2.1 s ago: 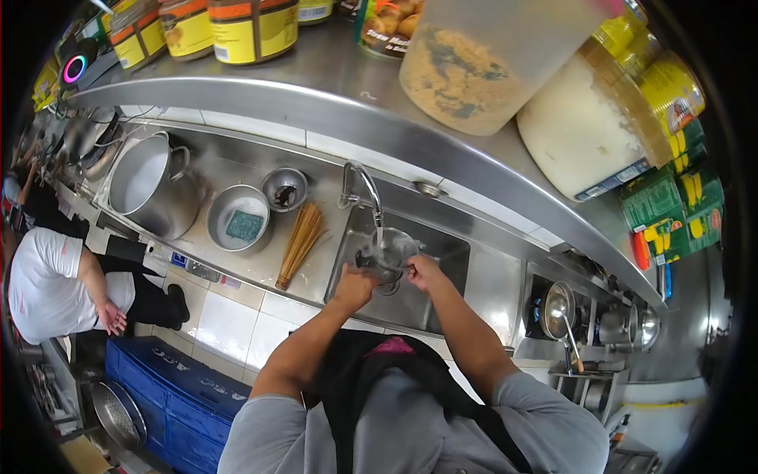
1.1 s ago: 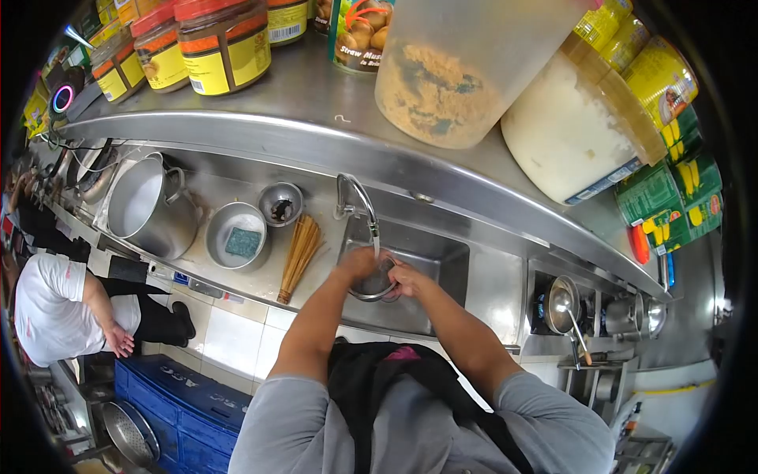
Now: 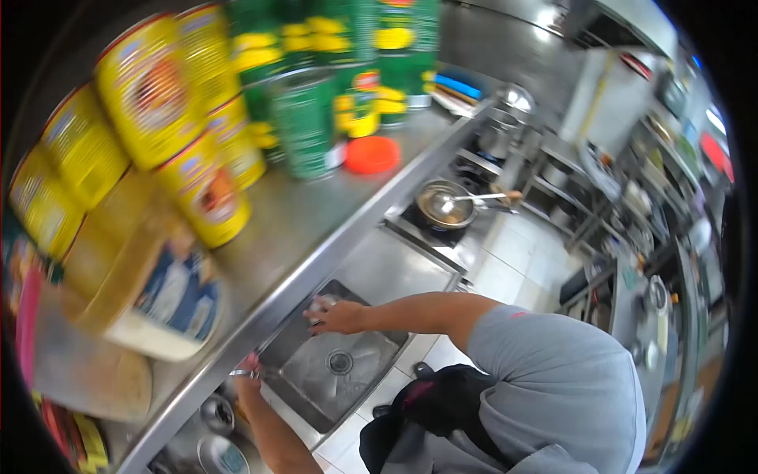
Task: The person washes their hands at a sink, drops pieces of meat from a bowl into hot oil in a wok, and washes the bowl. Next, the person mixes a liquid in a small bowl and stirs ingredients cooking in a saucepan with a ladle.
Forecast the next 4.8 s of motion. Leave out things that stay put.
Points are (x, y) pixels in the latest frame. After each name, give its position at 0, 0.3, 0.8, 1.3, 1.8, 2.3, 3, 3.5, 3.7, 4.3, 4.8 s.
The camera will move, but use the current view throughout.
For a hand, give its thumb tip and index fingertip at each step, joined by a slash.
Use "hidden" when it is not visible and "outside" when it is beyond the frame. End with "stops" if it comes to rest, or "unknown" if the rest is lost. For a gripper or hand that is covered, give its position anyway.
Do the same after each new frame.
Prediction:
small steel bowl: (322, 308) (375, 293) (591, 299) (641, 314) (647, 307) hidden hidden hidden hidden hidden hidden
steel ladle with wooden handle: (476, 197) (476, 197) (476, 197) (476, 197) (476, 201) (474, 224) (475, 238) (467, 232) (475, 230) (473, 237) (498, 123)
left hand: (239, 356)/(245, 349) (286, 369)/(289, 364) (458, 339)/(454, 342) (540, 236)/(538, 238) (498, 186)/(494, 194) (501, 219)/(492, 223) (507, 249)/(493, 246) (487, 234)/(486, 237) (498, 237)/(496, 239) (506, 237)/(496, 238) (519, 129)/(522, 125)
right hand: (331, 324)/(312, 327) (370, 315)/(347, 315) (596, 312)/(600, 313) (633, 319)/(626, 328) (591, 298)/(589, 299) (579, 261)/(580, 263) (521, 212)/(516, 216) (504, 212)/(499, 214) (510, 213)/(505, 218) (557, 247)/(557, 251) (551, 203)/(549, 206)

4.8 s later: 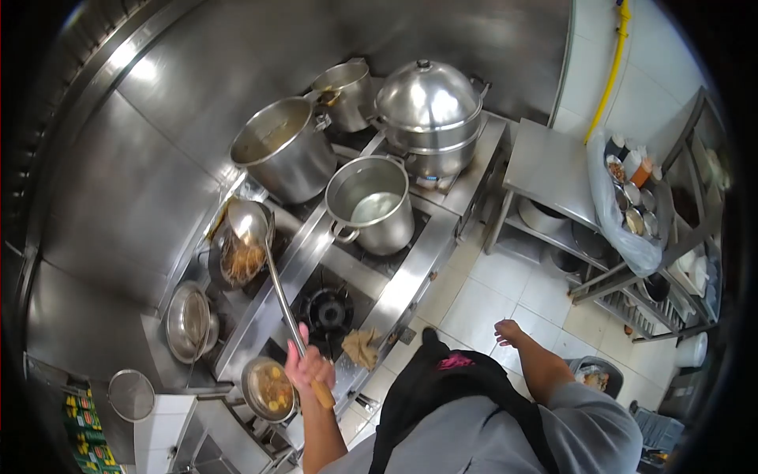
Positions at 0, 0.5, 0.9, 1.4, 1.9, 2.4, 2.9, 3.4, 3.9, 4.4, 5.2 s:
steel ladle with wooden handle: (281, 294) (324, 83) (337, 78) (329, 72) (245, 232) (278, 431) (281, 431) (269, 436) (292, 442) (277, 441) (302, 107)
left hand: (286, 341)/(300, 321) (327, 93)/(326, 97) (338, 85)/(336, 90) (323, 73)/(328, 77) (229, 253)/(249, 247) (295, 443)/(293, 441) (299, 440)/(280, 437) (288, 471)/(272, 457) (312, 468)/(299, 462) (289, 457)/(282, 450) (303, 120)/(303, 119)
right hand: (495, 325)/(494, 326) (559, 315)/(558, 317) (557, 344)/(554, 346) (560, 301)/(557, 302) (539, 332)/(536, 329) (516, 328)/(515, 328) (503, 325)/(502, 325) (514, 338)/(512, 339) (501, 317)/(500, 317) (521, 385)/(519, 385) (501, 337)/(499, 338)

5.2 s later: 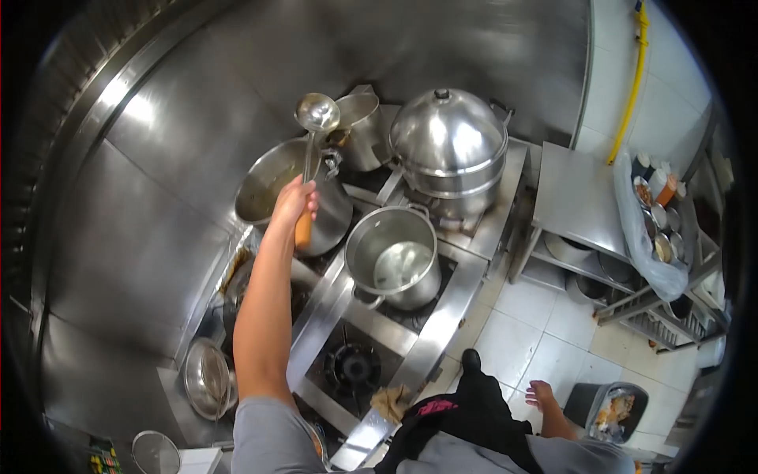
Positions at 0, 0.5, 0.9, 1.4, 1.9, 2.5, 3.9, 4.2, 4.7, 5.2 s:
steel ladle with wooden handle: (310, 164) (347, 118) (344, 116) (262, 205) outside outside hidden hidden hidden hidden
left hand: (313, 181)/(312, 178) (351, 126)/(349, 134) (345, 116)/(341, 117) (235, 222)/(258, 219) outside outside outside outside unknown
right hand: (532, 381)/(530, 381) (551, 377)/(548, 378) (548, 358)/(546, 359) (540, 377)/(537, 377) (510, 427)/(507, 426) (498, 458)/(497, 455) outside unknown

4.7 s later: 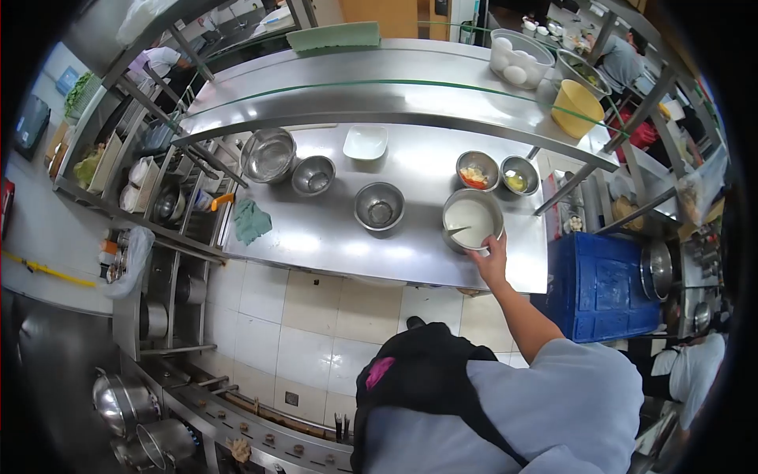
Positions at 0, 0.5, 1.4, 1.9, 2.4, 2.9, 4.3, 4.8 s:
deep steel bowl of white mixture: (457, 226) (436, 235) (435, 232) (429, 236) stops
metal spoon: (458, 230) (436, 246) (434, 231) (432, 228) (430, 235) (433, 221) (426, 226) (415, 238)

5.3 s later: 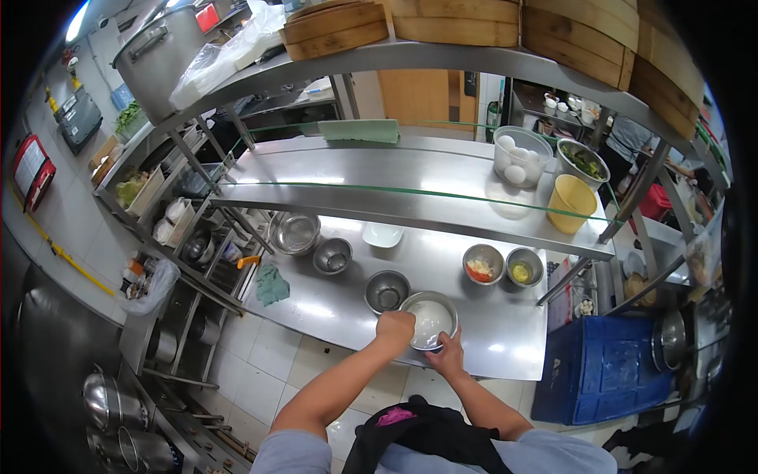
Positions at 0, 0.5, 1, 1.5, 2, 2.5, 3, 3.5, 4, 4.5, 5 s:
metal spoon: (415, 325) (416, 326) (419, 325) (423, 325) (426, 325) (425, 317) (428, 314) (430, 311) (432, 322) stops
left hand: (407, 324)/(405, 322) (411, 336)/(409, 334) (413, 336)/(411, 332) (412, 321)/(410, 319) (412, 327)/(415, 323) (418, 331)/(418, 324) (419, 318)/(418, 313) (418, 324)/(421, 315) (418, 338)/(422, 326) (414, 320)/(414, 313) (414, 323)/(412, 319)

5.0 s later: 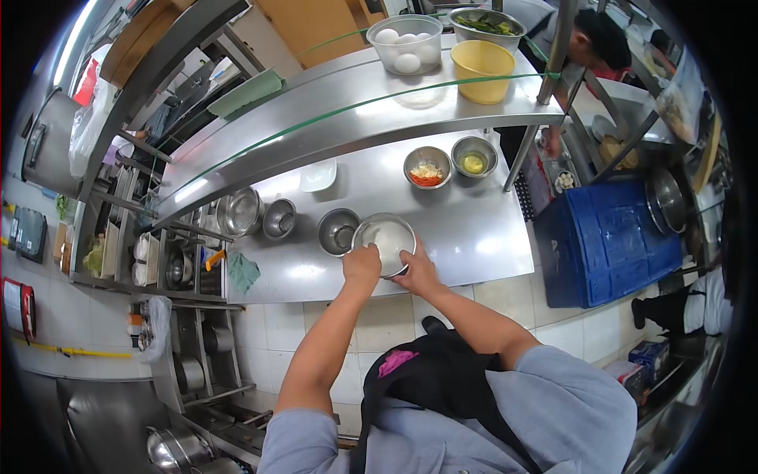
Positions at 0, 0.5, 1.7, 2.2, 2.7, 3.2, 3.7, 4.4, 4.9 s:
deep steel bowl of white mixture: (384, 244) (387, 243) (390, 240) (328, 329) outside outside outside outside outside
metal spoon: (389, 244) (389, 243) hidden (344, 326) (263, 465) outside outside outside outside
left hand: (371, 254)/(369, 251) (380, 259)/(382, 248) (339, 348)/(332, 339) outside outside outside outside outside outside
right hand: (391, 273)/(406, 261) (394, 274)/(402, 257) (406, 264)/(416, 251) (357, 341)/(352, 326) (280, 471)/(267, 464) outside outside outside outside

